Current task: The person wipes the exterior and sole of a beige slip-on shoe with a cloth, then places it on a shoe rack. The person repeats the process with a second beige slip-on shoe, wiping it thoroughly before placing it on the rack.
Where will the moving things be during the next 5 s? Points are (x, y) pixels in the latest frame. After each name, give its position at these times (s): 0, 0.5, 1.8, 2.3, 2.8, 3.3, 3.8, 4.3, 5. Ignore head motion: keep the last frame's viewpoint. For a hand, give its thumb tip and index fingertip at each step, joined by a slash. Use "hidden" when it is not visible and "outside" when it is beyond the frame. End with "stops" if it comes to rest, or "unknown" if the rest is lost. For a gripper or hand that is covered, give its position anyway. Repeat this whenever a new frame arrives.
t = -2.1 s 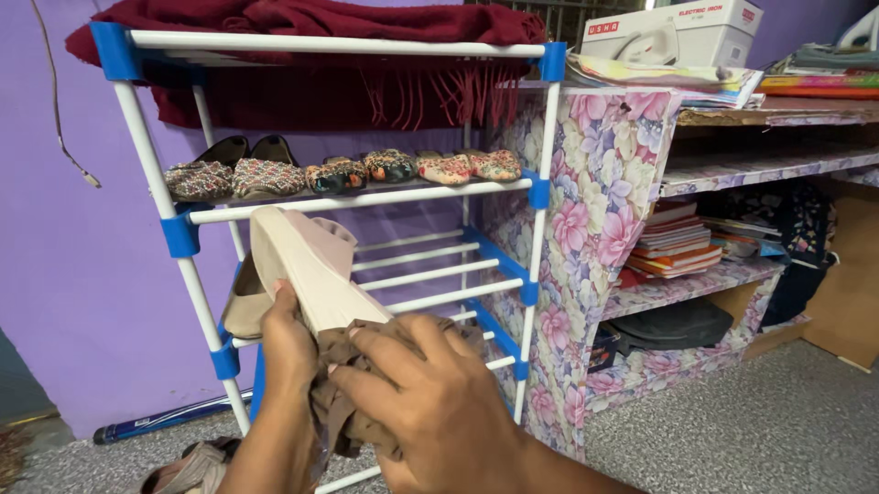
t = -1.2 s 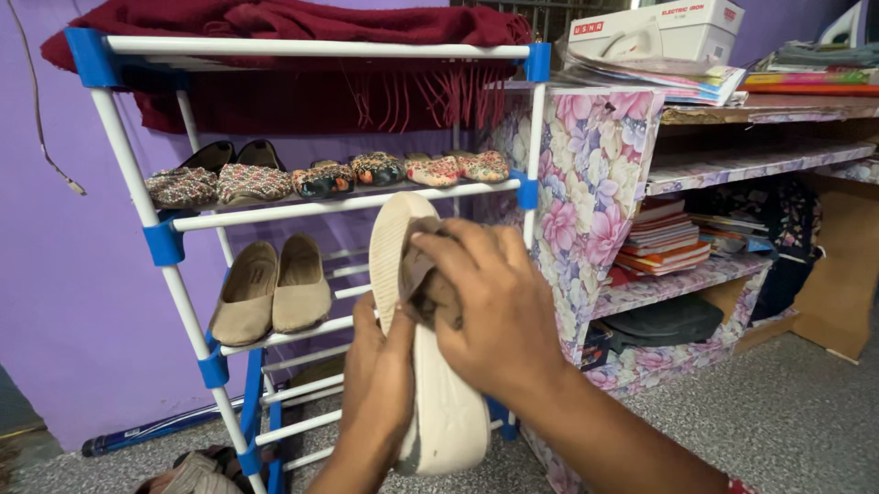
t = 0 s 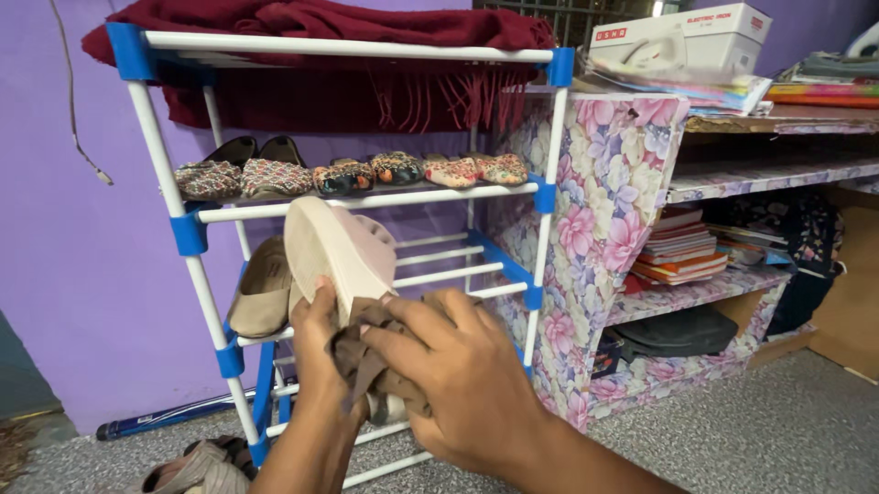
pink-beige slipper with bow: (352, 291) (338, 304) (453, 340) (373, 287) (318, 306) (328, 304) (380, 302) (382, 312) (372, 373)
brown cloth: (374, 357) (367, 381) (441, 284) (397, 342) (373, 357) (403, 327) (435, 302) (426, 309) (443, 317)
left hand: (320, 274)/(347, 267) (291, 288)/(331, 275) (418, 308)/(417, 280) (350, 265)/(372, 266) (256, 306)/(307, 269) (293, 307)/(327, 273) (360, 294)/(392, 289) (364, 290)/(398, 294) (367, 349)/(394, 364)
right hand: (396, 387)/(366, 330) (396, 419)/(357, 359) (462, 307)/(442, 255) (407, 373)/(388, 316) (399, 408)/(357, 350) (429, 372)/(392, 300) (443, 330)/(422, 280) (444, 340)/(418, 287) (444, 299)/(444, 281)

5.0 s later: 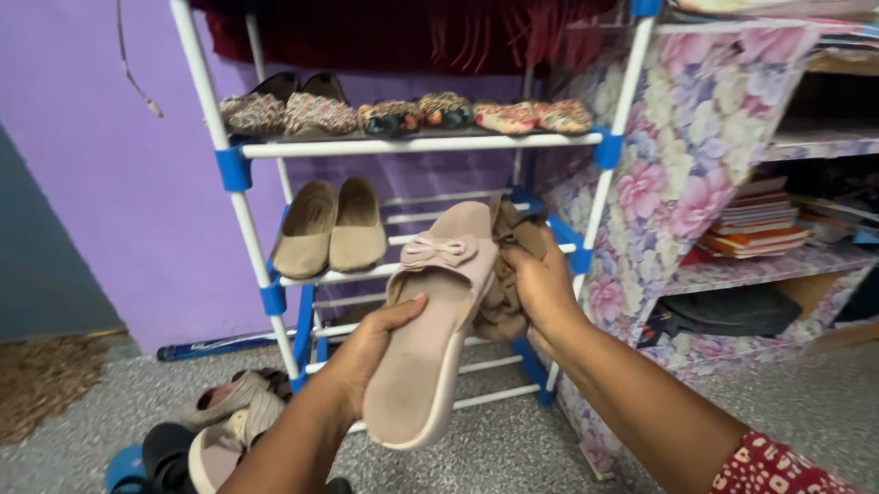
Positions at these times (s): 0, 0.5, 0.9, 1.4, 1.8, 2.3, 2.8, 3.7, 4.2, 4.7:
pink-beige slipper with bow: (431, 325) (404, 351) (410, 411) (428, 453) (426, 454) (414, 434) (408, 438) stops
brown cloth: (505, 272) (455, 367) (453, 426) (465, 463) (460, 459) (439, 435) (425, 411) (361, 384) (273, 413) (261, 448)
left hand: (423, 299)/(450, 317) (400, 330)/(396, 321) (396, 395)/(389, 394) (415, 432)/(420, 439) (415, 439)/(415, 445) (412, 434)/(404, 416) (409, 384)/(416, 379) (351, 356)/(365, 347) (251, 384)/(264, 370) (250, 447)/(246, 436)
right hand: (510, 252)/(509, 232) (445, 341)/(444, 322) (419, 408)/(429, 376) (444, 441)/(452, 409) (443, 438)/(445, 430) (435, 404)/(428, 409) (421, 376)/(417, 385) (354, 369)/(360, 349) (258, 394)/(275, 370) (249, 432)/(261, 411)

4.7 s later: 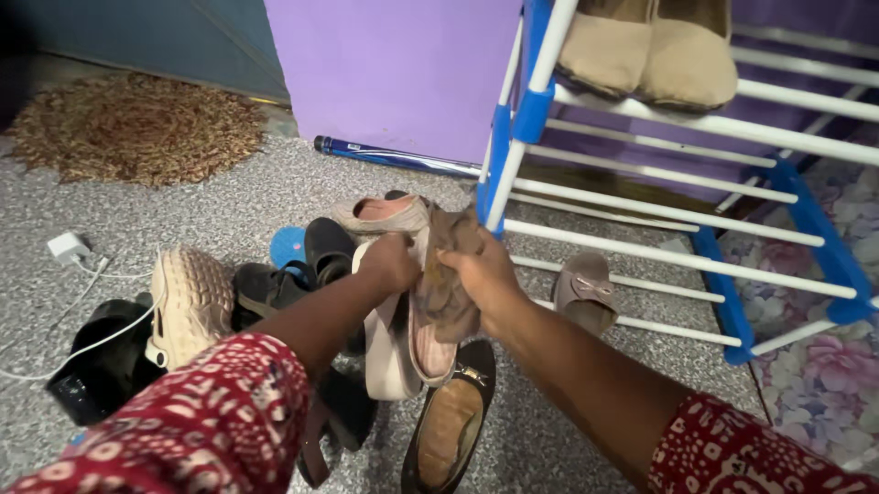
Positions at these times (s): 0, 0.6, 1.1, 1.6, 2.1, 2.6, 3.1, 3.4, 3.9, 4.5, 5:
pink-beige slipper with bow: (385, 329) (383, 331) (368, 277) (456, 269) outside hidden hidden hidden hidden hidden hidden
brown cloth: (449, 274) (452, 284) (451, 266) (514, 222) outside outside outside outside hidden hidden hidden
left hand: (415, 262)/(409, 249) (416, 301)/(387, 259) (413, 237)/(375, 196) (495, 200)/(431, 145) outside outside unknown
right hand: (443, 253)/(453, 233) (443, 266)/(449, 245) (443, 244)/(459, 223) (514, 187)/(514, 160) (829, 195)/outside outside unknown

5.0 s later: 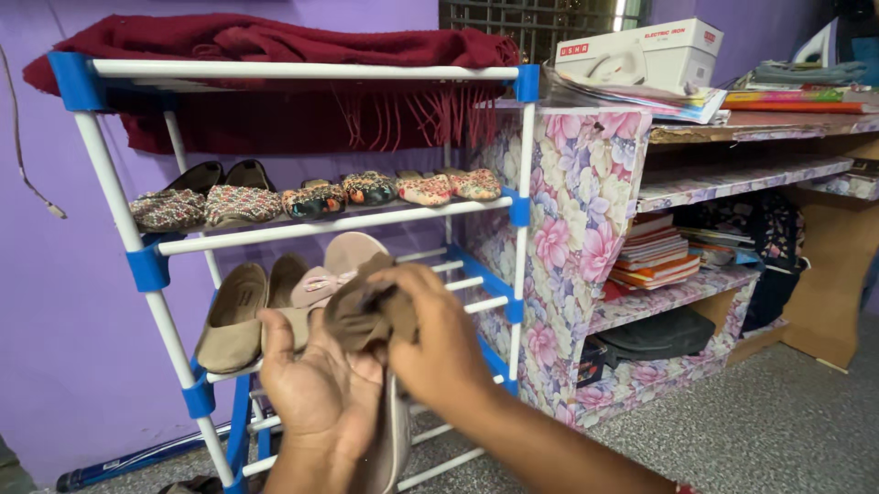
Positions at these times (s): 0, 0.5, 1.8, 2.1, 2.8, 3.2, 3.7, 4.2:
pink-beige slipper with bow: (368, 350) (394, 344) (376, 348) (364, 356) (356, 361) (375, 360) (357, 365) (354, 365)
brown cloth: (368, 309) (411, 269) (404, 274) (385, 291) (380, 300) (409, 280) (378, 301) (366, 316)
left hand: (267, 311)/(349, 275) (290, 296)/(381, 265) (271, 297)/(373, 264) (265, 302)/(357, 273) (258, 305)/(347, 277) (273, 297)/(379, 270) (241, 311)/(341, 265) (222, 307)/(340, 279)
right hand: (396, 333)/(377, 281) (439, 293)/(424, 246) (423, 299)/(422, 248) (401, 320)/(403, 271) (391, 335)/(387, 294) (415, 297)/(413, 260) (387, 332)/(389, 285) (386, 341)/(383, 303)

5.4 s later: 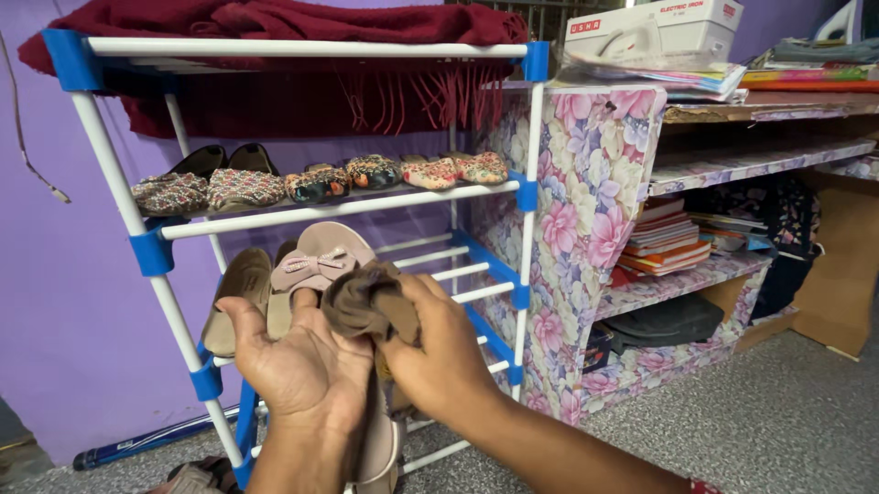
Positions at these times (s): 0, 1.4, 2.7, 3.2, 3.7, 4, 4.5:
pink-beige slipper with bow: (357, 350) (376, 305) (318, 344) (332, 343) (331, 348) (334, 347) (339, 343)
brown cloth: (368, 305) (360, 321) (395, 310) (422, 290) (410, 308) (413, 304) (420, 307)
left hand: (216, 295)/(329, 258) (271, 290)/(343, 270) (321, 298)/(381, 274) (344, 305)/(396, 283) (355, 316)/(403, 296) (358, 310)/(386, 297) (362, 315)/(399, 298)
right hand: (391, 336)/(381, 293) (381, 346)/(368, 294) (410, 336)/(370, 303) (447, 309)/(419, 270) (412, 338)/(380, 315) (434, 326)/(396, 287) (438, 323)/(405, 294)

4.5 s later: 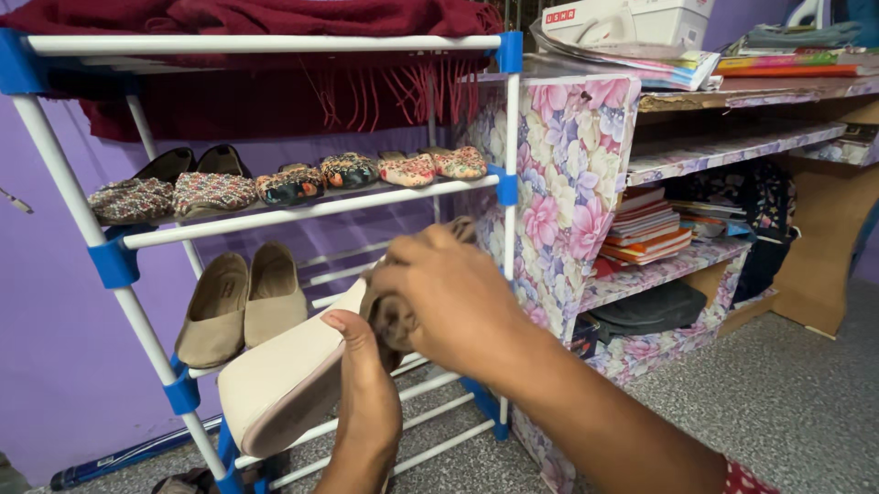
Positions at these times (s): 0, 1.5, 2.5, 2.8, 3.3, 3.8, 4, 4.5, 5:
pink-beige slipper with bow: (313, 346) (353, 319) (363, 330) (351, 320) (344, 317) (329, 323) (335, 315) (335, 335) (352, 311)
brown cloth: (396, 305) (422, 246) (447, 249) (412, 241) (392, 243) (364, 305) (383, 304) (348, 287) (347, 308)
left hand: (333, 316)/(378, 296) (261, 276)/(356, 262) (311, 277)/(383, 276) (249, 289)/(333, 263) (274, 281)/(339, 263) (317, 291)/(331, 270) (306, 288)/(326, 276) (328, 292)/(335, 267) (318, 284)/(338, 272)
right hand: (415, 321)/(380, 292) (439, 292)/(410, 259) (446, 284)/(413, 254) (430, 298)/(401, 265) (415, 262)/(396, 227) (391, 325)/(353, 277) (412, 325)/(376, 281) (395, 305)/(365, 247) (372, 346)/(343, 282)

